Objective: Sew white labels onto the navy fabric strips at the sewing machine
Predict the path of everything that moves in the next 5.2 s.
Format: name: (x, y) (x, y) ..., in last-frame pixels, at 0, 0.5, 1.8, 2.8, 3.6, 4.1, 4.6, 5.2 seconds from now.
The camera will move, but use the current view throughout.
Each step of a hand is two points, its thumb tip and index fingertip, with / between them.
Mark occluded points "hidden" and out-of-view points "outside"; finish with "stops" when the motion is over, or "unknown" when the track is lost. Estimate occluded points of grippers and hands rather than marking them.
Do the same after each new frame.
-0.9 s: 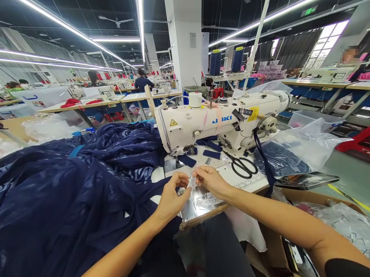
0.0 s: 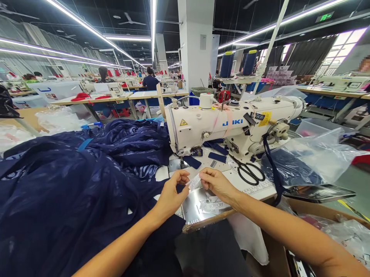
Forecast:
white label: (194, 182) (204, 173) (176, 178) (169, 165) (181, 172) (181, 172) (179, 171) hidden
navy garment with straps: (165, 222) (163, 216) (161, 214) (165, 200) (170, 210) (168, 211) stops
short navy fabric strip: (217, 157) (217, 157) (217, 157) (218, 154) (196, 167) (189, 168) (185, 172) (184, 174)
left hand: (187, 185)/(188, 176) (178, 181)/(176, 180) (181, 174)/(180, 176) (171, 166)/(170, 168) (181, 175)/(179, 179) (179, 174)/(179, 178) (181, 175)/(181, 176) (180, 178)/(177, 181)
right hand: (200, 173)/(203, 179) (208, 168)/(210, 172) (179, 169)/(181, 169) (203, 164)/(203, 161) (197, 173)/(199, 170) (190, 169)/(191, 172) (186, 170)/(188, 175) (189, 178)/(185, 178)

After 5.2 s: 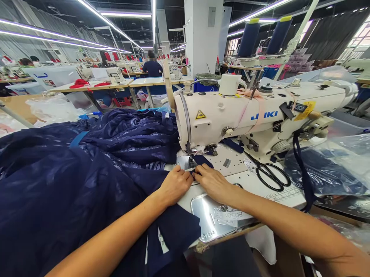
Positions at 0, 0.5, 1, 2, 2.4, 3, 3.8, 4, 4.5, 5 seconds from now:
navy garment with straps: (176, 223) (179, 222) (183, 217) (187, 211) (183, 212) (183, 205) (185, 205) (185, 204) (182, 209) (182, 209)
short navy fabric strip: (194, 174) (192, 167) (194, 165) (195, 164) (192, 162) stops
left hand: (189, 180)/(186, 183) (190, 178)/(191, 182) (191, 176)/(193, 179) (192, 168)/(194, 171) (180, 169)/(183, 169) (187, 166)/(188, 166) (191, 168)/(188, 171) (192, 169)/(189, 172) (183, 173)/(192, 171) (182, 173)/(192, 170)
right hand: (200, 179)/(195, 179) (202, 169)/(194, 167) (203, 166)/(193, 164) (202, 163)/(193, 160) (200, 167)/(195, 164) (199, 170)/(191, 167) (199, 168)/(194, 170) (198, 169)/(193, 171) stops

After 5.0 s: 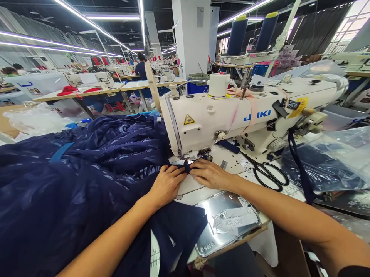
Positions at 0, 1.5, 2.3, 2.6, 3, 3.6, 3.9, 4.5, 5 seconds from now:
white label: hidden hidden hidden hidden hidden hidden (247, 199) (245, 210) (231, 191)
navy garment with straps: (179, 220) (178, 207) (181, 203) (181, 202) (184, 212) (184, 205) (176, 207) (175, 215) (174, 216)
left hand: (178, 181)/(188, 176) (178, 169)/(180, 164) (180, 166)/(181, 165) (179, 165)/(179, 165) (185, 192)/(182, 189) (193, 176)/(197, 175) (191, 173)/(188, 173) (191, 178)/(187, 179) (192, 179)/(190, 181)
right hand: (194, 177)/(189, 175) (199, 178)/(197, 173) (191, 180)/(193, 173) (193, 177)/(194, 171) (201, 169)/(197, 163) (223, 164)/(223, 168) (239, 187)/(241, 190) (248, 218)/(251, 216) (232, 195)/(231, 188)

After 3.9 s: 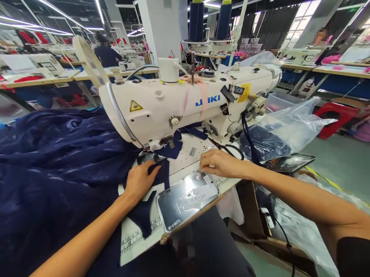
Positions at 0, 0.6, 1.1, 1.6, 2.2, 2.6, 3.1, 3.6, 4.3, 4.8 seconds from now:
white label: (207, 179) (207, 189) (192, 175) (182, 173) (151, 176) stops
navy garment with straps: (145, 200) (143, 208) (141, 209) (138, 210) (134, 210) (132, 213) (136, 214) (134, 213) (126, 230) (125, 230)
short navy fabric strip: (198, 133) (198, 133) (198, 133) (198, 133) (198, 133) (198, 133) (198, 133) (190, 132) (159, 169) (157, 169)
left hand: (158, 166)/(157, 166) (158, 170)/(155, 172) (158, 170)/(158, 173) (157, 172)/(158, 176) (154, 170)/(155, 178) (156, 172)/(156, 176) (158, 175)/(157, 176) (158, 169)/(161, 175) (150, 180)/(150, 184) (147, 179)/(149, 182)
right hand: (201, 170)/(203, 173) (209, 194)/(210, 193) (192, 178)/(193, 172) (177, 165)/(188, 170) (159, 165)/(161, 179) (158, 162)/(156, 165) (154, 169)/(158, 171) (194, 134)/(193, 133) (163, 170)/(162, 168) (160, 166)/(162, 170)

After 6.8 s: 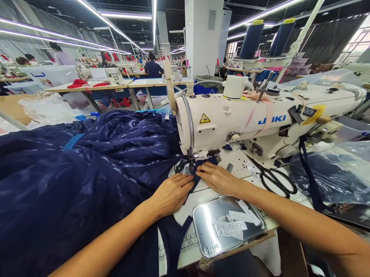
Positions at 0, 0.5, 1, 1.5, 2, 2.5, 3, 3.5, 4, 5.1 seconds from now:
navy garment with straps: (171, 225) (170, 225) (169, 226) (170, 227) (168, 223) (163, 221) stops
short navy fabric strip: (196, 177) (196, 177) (196, 174) (196, 175) (197, 174) (194, 168) (193, 166) (196, 165) (199, 166) (196, 164)
left hand: (188, 191)/(196, 185) (190, 186)/(195, 186) (193, 181)/(198, 181) (192, 180)/(198, 179) (193, 176)/(198, 176) (178, 176)/(185, 171) (182, 176)/(190, 166) (193, 172)/(192, 175) (195, 173)/(192, 177) (184, 177)/(194, 174)
right hand: (204, 177)/(196, 176) (204, 176)/(196, 175) (206, 171)/(195, 168) (204, 169)/(195, 167) (203, 166)/(194, 164) (201, 173)/(197, 168) (200, 174)/(193, 171) (202, 172)/(195, 174) (203, 173)/(197, 175) (201, 178)/(195, 173)

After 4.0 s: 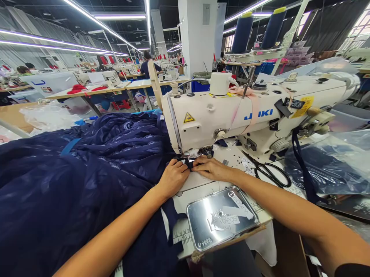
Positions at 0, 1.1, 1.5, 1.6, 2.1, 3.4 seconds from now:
navy garment with straps: (157, 219) (158, 219) (156, 214) (156, 214) (156, 215) (161, 210)
left hand: (189, 171)/(187, 175) (178, 175)/(189, 172) (177, 170)/(186, 167) (177, 169)/(186, 165) (176, 168)/(180, 161) (178, 162)/(181, 162)
right hand: (196, 171)/(191, 173) (194, 175)/(190, 171) (194, 175)/(189, 166) (194, 174)/(189, 165) (194, 175)/(196, 164) (198, 171)/(197, 173)

